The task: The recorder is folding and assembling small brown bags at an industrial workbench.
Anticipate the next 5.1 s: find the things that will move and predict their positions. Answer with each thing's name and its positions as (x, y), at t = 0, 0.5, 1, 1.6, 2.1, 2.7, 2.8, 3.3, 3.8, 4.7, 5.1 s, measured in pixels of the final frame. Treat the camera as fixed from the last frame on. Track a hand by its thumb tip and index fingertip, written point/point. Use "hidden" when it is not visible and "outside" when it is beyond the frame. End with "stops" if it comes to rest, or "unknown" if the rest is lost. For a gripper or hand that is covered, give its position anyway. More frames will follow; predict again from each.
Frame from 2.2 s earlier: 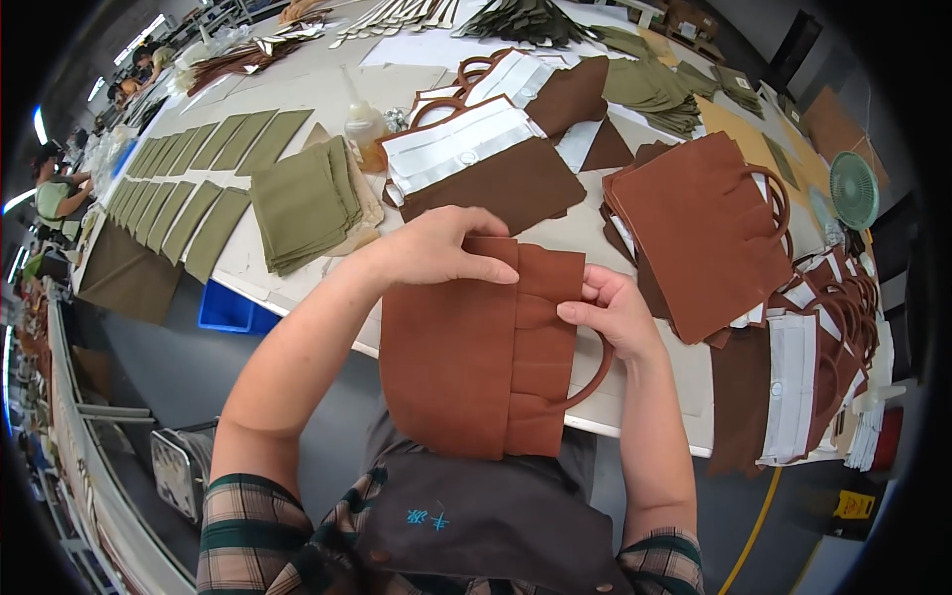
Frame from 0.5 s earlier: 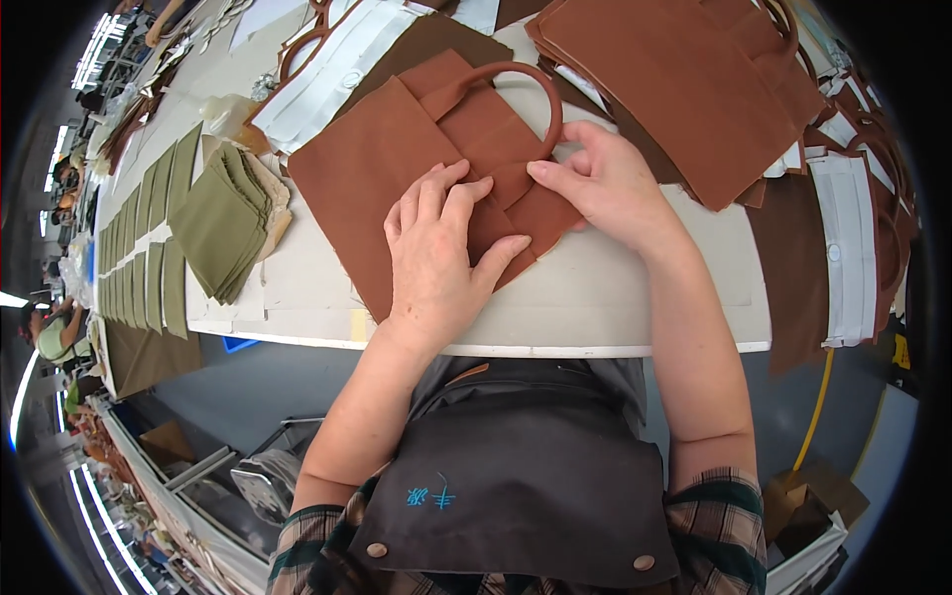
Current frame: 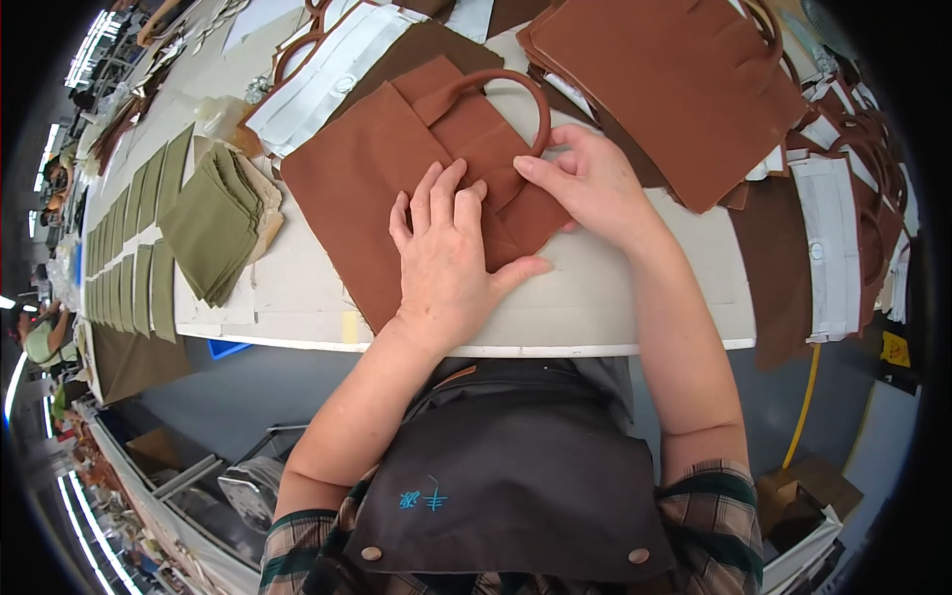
brown bag panel with handle: (416, 186) (455, 196) (607, 185) (819, 223) (694, 85) (682, 87) stops
brown bag panel with handle: (357, 82) (357, 82) (357, 82) (357, 82) (357, 82) (365, 96) (366, 92) (415, 29) (482, 232) (479, 286) (432, 211)
left hand: (533, 262)/(479, 188) (428, 328)/(422, 294) unknown
right hand: (520, 162)/(540, 154) (565, 141)/(580, 129) (756, 198)/(764, 157) unknown

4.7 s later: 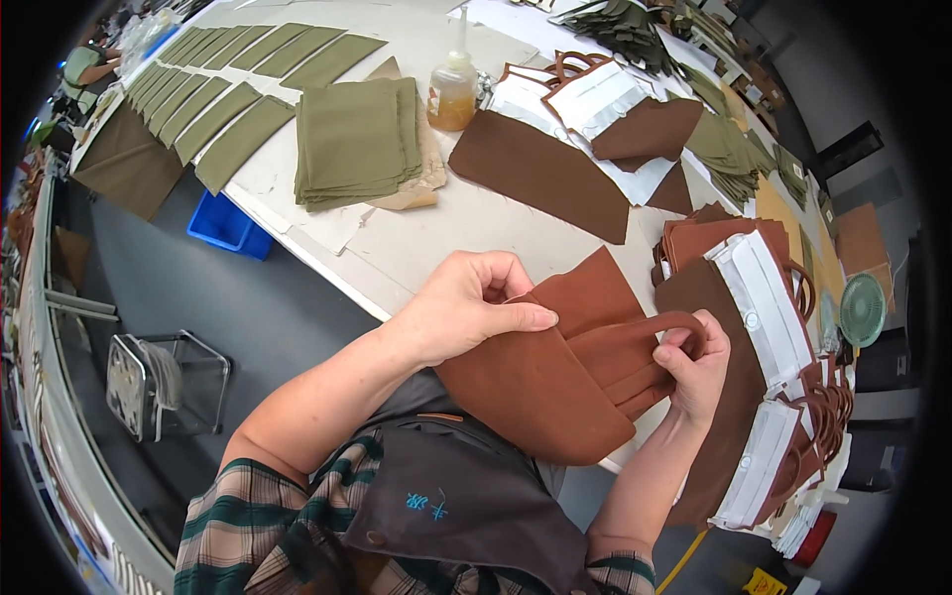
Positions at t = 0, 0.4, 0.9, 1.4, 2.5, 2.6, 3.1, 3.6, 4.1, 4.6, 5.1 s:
brown bag panel with handle: (558, 364) (552, 292) (550, 288) (551, 287) (749, 345) stops
brown bag panel with handle: (628, 119) (628, 119) (628, 119) (628, 119) (628, 119) (628, 119) (625, 123) (623, 133) (663, 144) (698, 174) (687, 229)
brown bag panel with handle: hidden hidden hidden hidden hidden hidden hidden hidden hidden (548, 162) (525, 183)
left hand: (550, 313)/(529, 313) (570, 181)/(563, 169) (561, 382)/(590, 361) (567, 418)/(606, 386) (543, 257)/(546, 190) (576, 189)/(566, 128) (584, 88)/(556, 77) (583, 77)/(567, 70) (647, 42)/(634, 53) (660, 234)/(687, 211) (625, 203)/(624, 163)
right hand: (652, 346)/(675, 334) (666, 273)/(659, 273) (623, 284)/(642, 260) (624, 281)/(637, 266) (700, 264)/(717, 231) (598, 267)/(620, 230) (589, 258)/(609, 232) (581, 257)/(599, 231) (598, 252)/(609, 245) (691, 230)/(689, 223) (698, 247)/(700, 239)

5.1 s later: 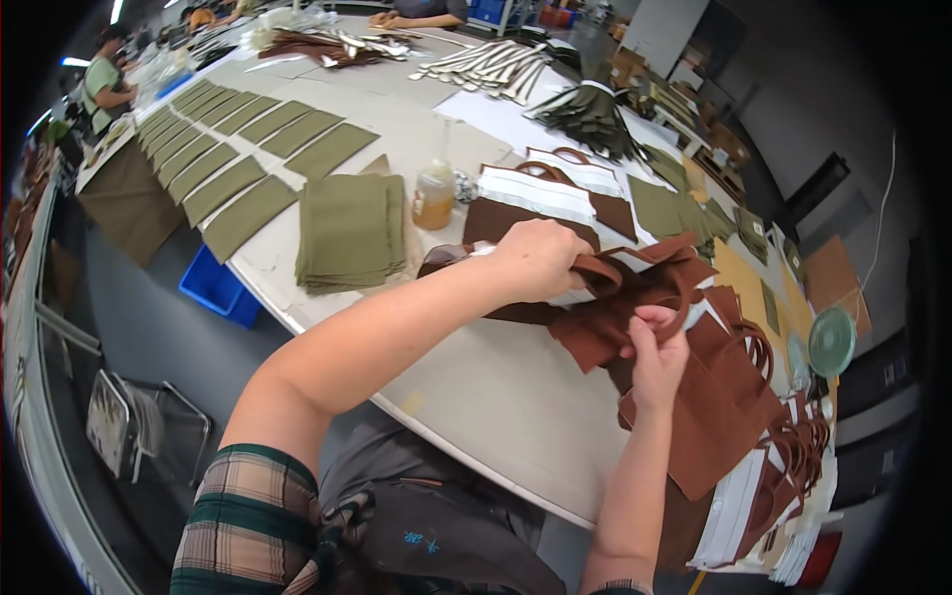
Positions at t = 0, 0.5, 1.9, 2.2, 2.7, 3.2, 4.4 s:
brown bag panel with handle: (632, 305) (727, 469) (489, 419) (489, 417) (493, 418) (538, 333) (593, 357)
brown bag panel with handle: (491, 275) (562, 280) (539, 294) stops
brown bag panel with dark lining: hidden (631, 363) (606, 253) stops
left hand: (575, 290)/(575, 254) (585, 218)/(576, 197) (504, 414)/(522, 374) (499, 419)/(518, 361) (505, 420)/(528, 346) (522, 388)/(543, 378) (508, 320)/(482, 233)
right hand: (641, 320)/(644, 313) (793, 500)/(782, 499) (555, 396)/(571, 397) (540, 391)/(565, 401) (550, 399)/(563, 399) (611, 338)/(615, 334) (673, 402)/(676, 375)

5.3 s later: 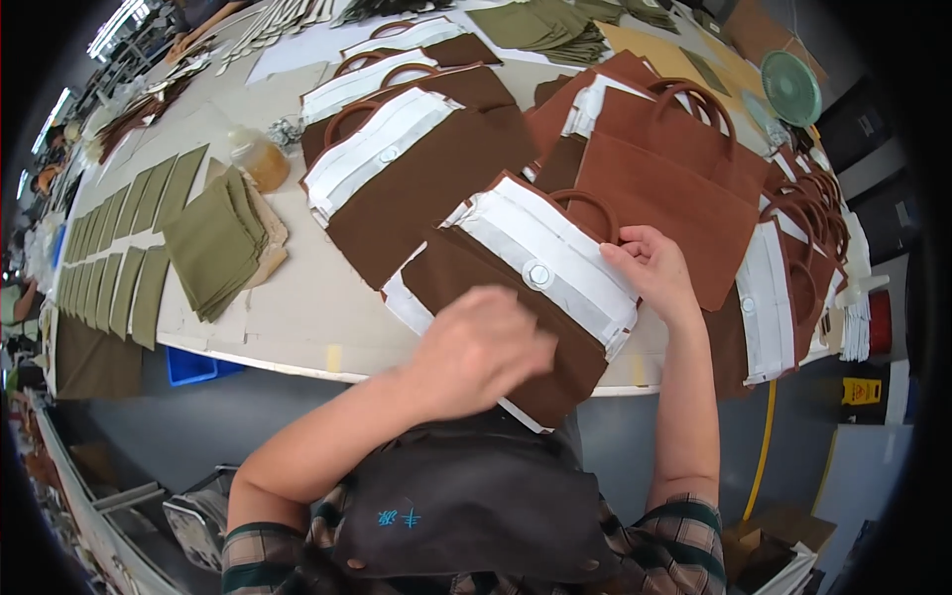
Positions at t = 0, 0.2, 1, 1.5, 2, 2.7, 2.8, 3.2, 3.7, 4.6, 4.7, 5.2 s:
brown bag panel with handle: (513, 297) (514, 301) (509, 301) (504, 287) (542, 305) (539, 320) (528, 332) (526, 357) (536, 360) (532, 358) (533, 360) (539, 350)
left hand: (535, 375)/(539, 351) (531, 310)/(526, 282) (478, 321)/(485, 275) (420, 217)/(411, 185) (463, 254)/(471, 249) (456, 265)/(463, 275) (454, 277)/(465, 285) (480, 306)/(487, 308) (482, 314)/(488, 304) (469, 319)/(482, 314) (468, 318)/(480, 315) (478, 302)/(467, 313)
right hand: (607, 249)/(620, 235) (594, 254)/(621, 236) (583, 254)/(601, 231) (577, 250)/(589, 203) (638, 295)/(656, 239) (608, 275)/(616, 237) (594, 276)/(606, 242) (501, 298)/(503, 283) (506, 298)/(513, 296) (516, 272)/(513, 234) (517, 272)/(527, 255) (527, 261)/(551, 234)

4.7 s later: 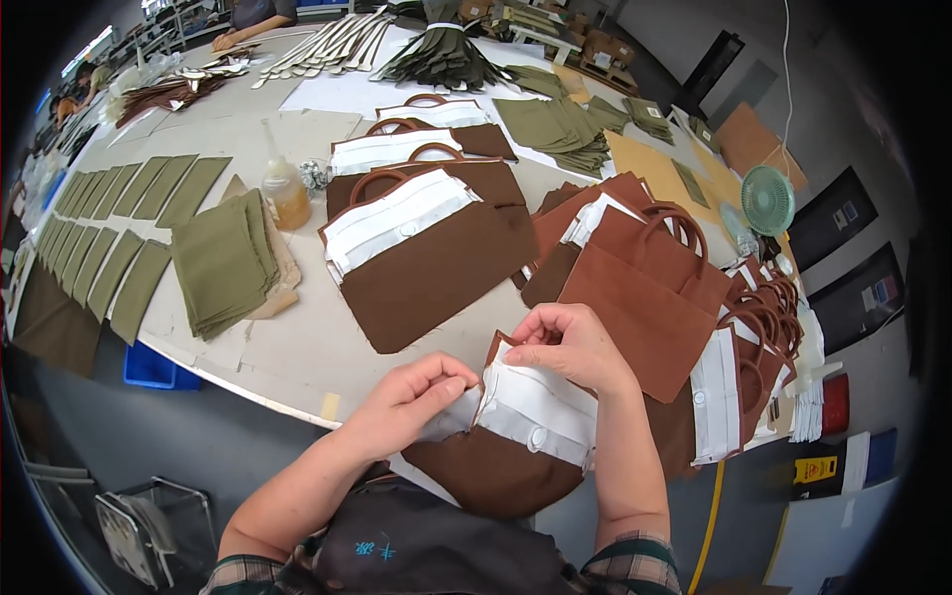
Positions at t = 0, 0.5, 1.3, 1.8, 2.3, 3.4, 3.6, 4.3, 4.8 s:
brown bag panel with handle: (506, 434) (504, 426) (453, 406) (516, 403) (617, 312) stops
brown bag panel with handle: (422, 253) (422, 253) (422, 253) (422, 253) (422, 253) (423, 253) (432, 233) (427, 376) (432, 374)
left hand: (468, 391)/(477, 390) (477, 379)/(465, 387) (430, 333)/(435, 342) (448, 404)/(447, 363) (486, 393)/(509, 342) (381, 235)/(368, 211) (372, 250)/(378, 200) (440, 299)/(432, 273) (450, 300)/(441, 305)
right hand: (510, 359)/(519, 345) (523, 351)/(544, 331) (583, 367)/(580, 342) (599, 355)/(603, 341) (706, 290)/(721, 277) (437, 260)/(468, 227) (453, 283)/(475, 217) (521, 349)/(507, 330) (531, 373)/(515, 340)

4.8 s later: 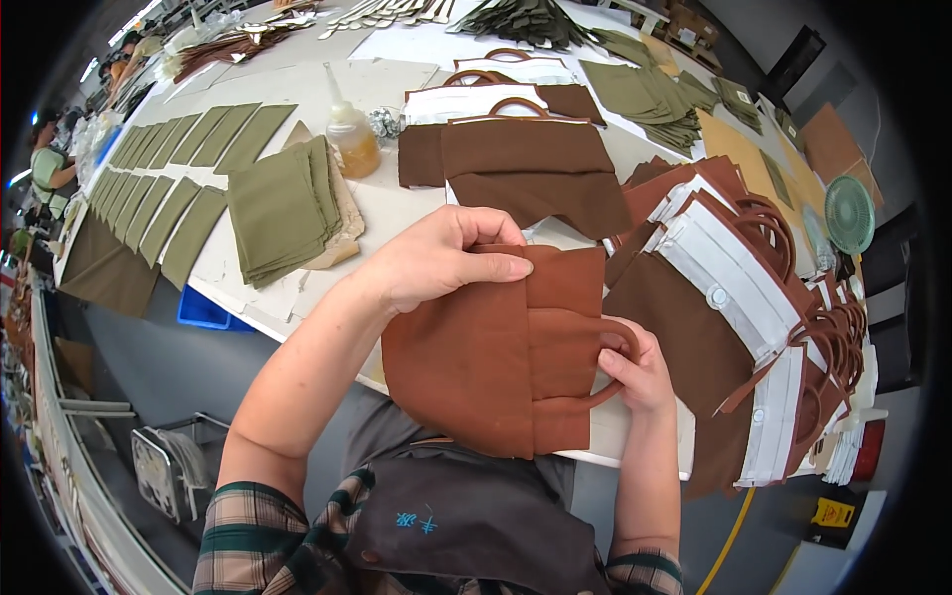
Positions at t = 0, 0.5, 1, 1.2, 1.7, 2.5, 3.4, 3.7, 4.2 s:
brown bag panel with handle: (498, 345) (497, 271) (490, 284) (492, 280) (489, 281) (503, 253) (553, 271) (570, 289) (624, 244)
left hand: (529, 266)/(518, 270) (538, 170)/(532, 158) (531, 359)/(534, 299) (538, 369)/(536, 295) (551, 394)/(536, 289) (387, 217)/(430, 204) (491, 224)/(494, 220) (529, 255)/(542, 251) (673, 391)/(723, 313)
right hand: (602, 357)/(590, 318) (579, 326)/(578, 311) (567, 333)/(585, 353) (568, 334)/(593, 355) (568, 332)/(595, 356) (660, 340)/(652, 347) (634, 338)/(641, 316) (618, 345)/(627, 311) (699, 348)/(703, 276)

